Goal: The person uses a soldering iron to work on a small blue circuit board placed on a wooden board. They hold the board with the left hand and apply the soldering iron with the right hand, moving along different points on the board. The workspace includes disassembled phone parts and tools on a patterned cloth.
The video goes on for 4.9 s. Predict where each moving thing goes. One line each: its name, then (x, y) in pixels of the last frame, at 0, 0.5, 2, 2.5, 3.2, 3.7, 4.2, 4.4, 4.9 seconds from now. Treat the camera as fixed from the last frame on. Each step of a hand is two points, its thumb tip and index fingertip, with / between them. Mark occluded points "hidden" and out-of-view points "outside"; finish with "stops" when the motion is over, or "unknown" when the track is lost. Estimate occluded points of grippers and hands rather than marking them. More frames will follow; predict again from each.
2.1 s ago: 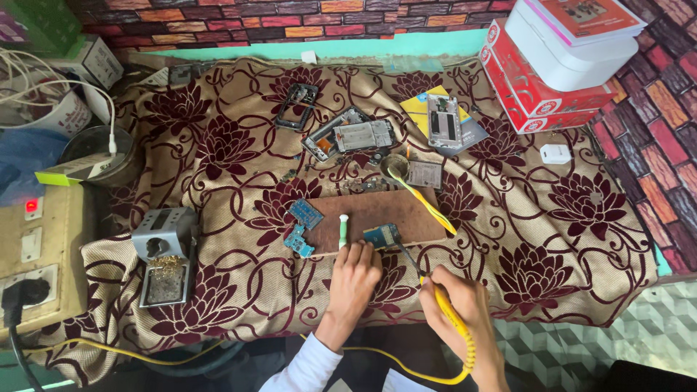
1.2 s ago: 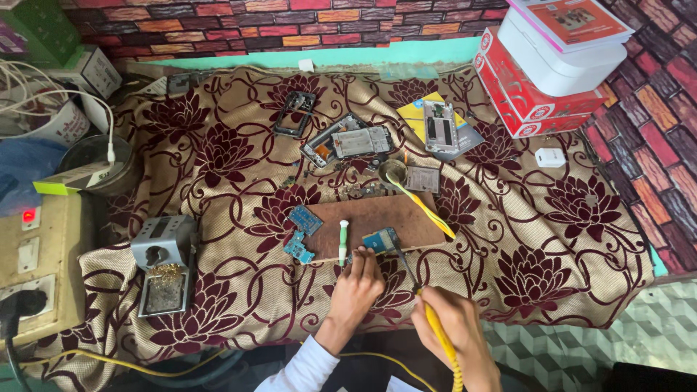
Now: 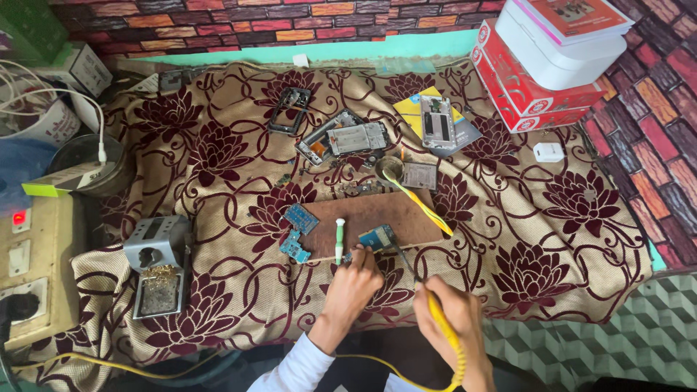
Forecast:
yellow soldering iron: (428, 295) (422, 301) (430, 289) (424, 297) (432, 294) (410, 306) (424, 299) stops
right hand: (419, 288)/(428, 300) (415, 298)/(421, 301) (425, 281)/(432, 295) (414, 290)/(421, 295) (435, 301)/(438, 297) (407, 313)/(410, 301) (427, 304)/(430, 302) stops

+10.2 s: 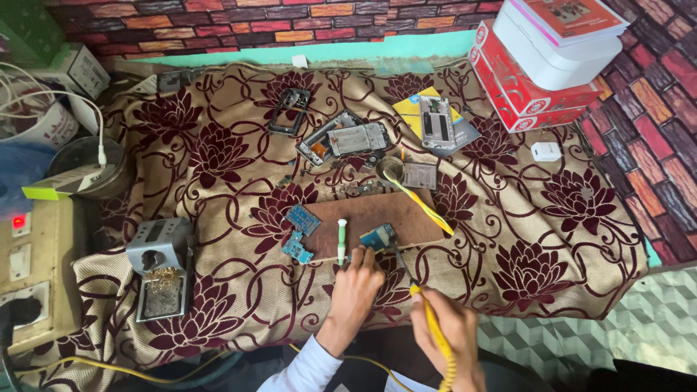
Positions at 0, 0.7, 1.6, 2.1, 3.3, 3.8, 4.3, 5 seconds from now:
yellow soldering iron: (419, 295) (429, 293) (430, 294) (431, 294) (434, 193) (423, 188) (454, 262) (444, 277)
right hand: (420, 298)/(421, 295) (433, 297)/(434, 303) (434, 300)/(437, 296) (434, 299)/(437, 295) (437, 190)/(438, 196) (423, 183)/(429, 189) (461, 265)/(456, 268) (451, 280)/(446, 284)

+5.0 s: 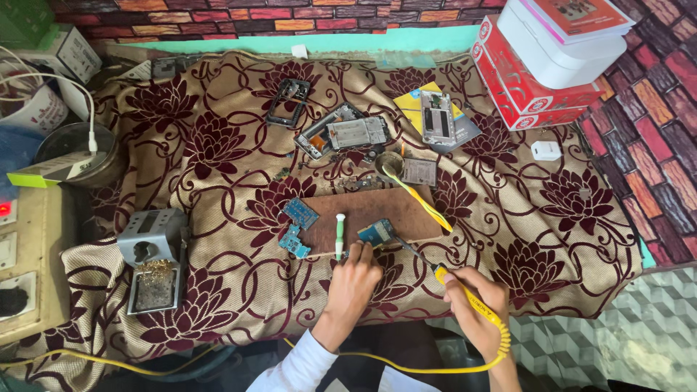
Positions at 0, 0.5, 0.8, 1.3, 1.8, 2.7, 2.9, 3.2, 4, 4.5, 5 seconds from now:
yellow soldering iron: (443, 275) (444, 268) (442, 256) (435, 232) (430, 230) (423, 219) (424, 210) (423, 212) (432, 227) (427, 227) (450, 243)
right hand: (450, 278)/(445, 282) (453, 268)/(451, 283) (448, 255)/(452, 269) (429, 233)/(445, 237) (423, 234)/(436, 233) (413, 224)/(427, 223) (417, 209)/(433, 218) (413, 215)/(428, 217) (427, 239)/(434, 235) (429, 242)/(418, 223) (451, 247)/(451, 243)

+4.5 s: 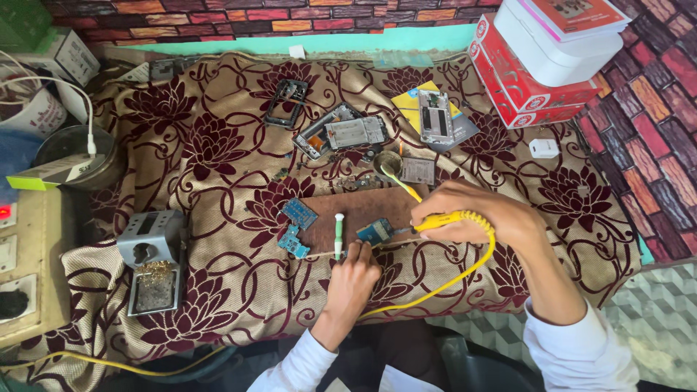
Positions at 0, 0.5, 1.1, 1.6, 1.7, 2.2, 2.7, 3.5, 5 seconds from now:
yellow soldering iron: (427, 224) (450, 240) (445, 254) (443, 275) (442, 275) (441, 275) (437, 279) (433, 286) (445, 278)
right hand: (429, 239)/(418, 220) (451, 244)/(451, 240) (446, 255)/(448, 257) (448, 276)/(447, 272) (447, 277)/(446, 276) (447, 276)/(443, 288) (435, 283)/(438, 278) (435, 288)/(434, 287) (450, 279)/(449, 286)

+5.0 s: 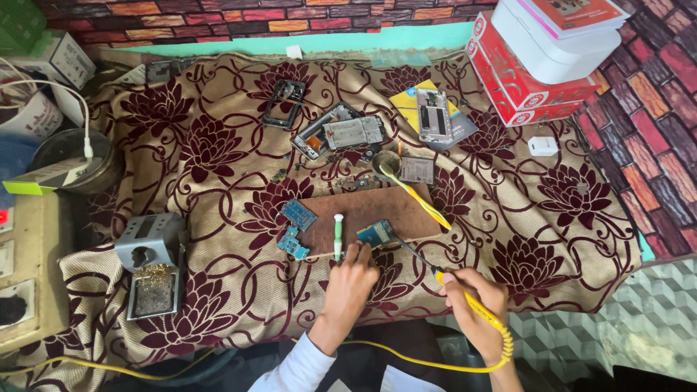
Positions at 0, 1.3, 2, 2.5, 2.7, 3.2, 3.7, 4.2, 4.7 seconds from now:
yellow soldering iron: (442, 278) (443, 278) (432, 287) (411, 302) (409, 302) (414, 301) (424, 295) (422, 294) (431, 283)
right hand: (448, 279)/(447, 285) (448, 279)/(446, 283) (434, 288)/(436, 285) (408, 297)/(411, 290) (407, 299)/(408, 295) (412, 299)/(414, 297) (427, 293)/(428, 299) (424, 292)/(426, 295) (434, 284)/(435, 287)

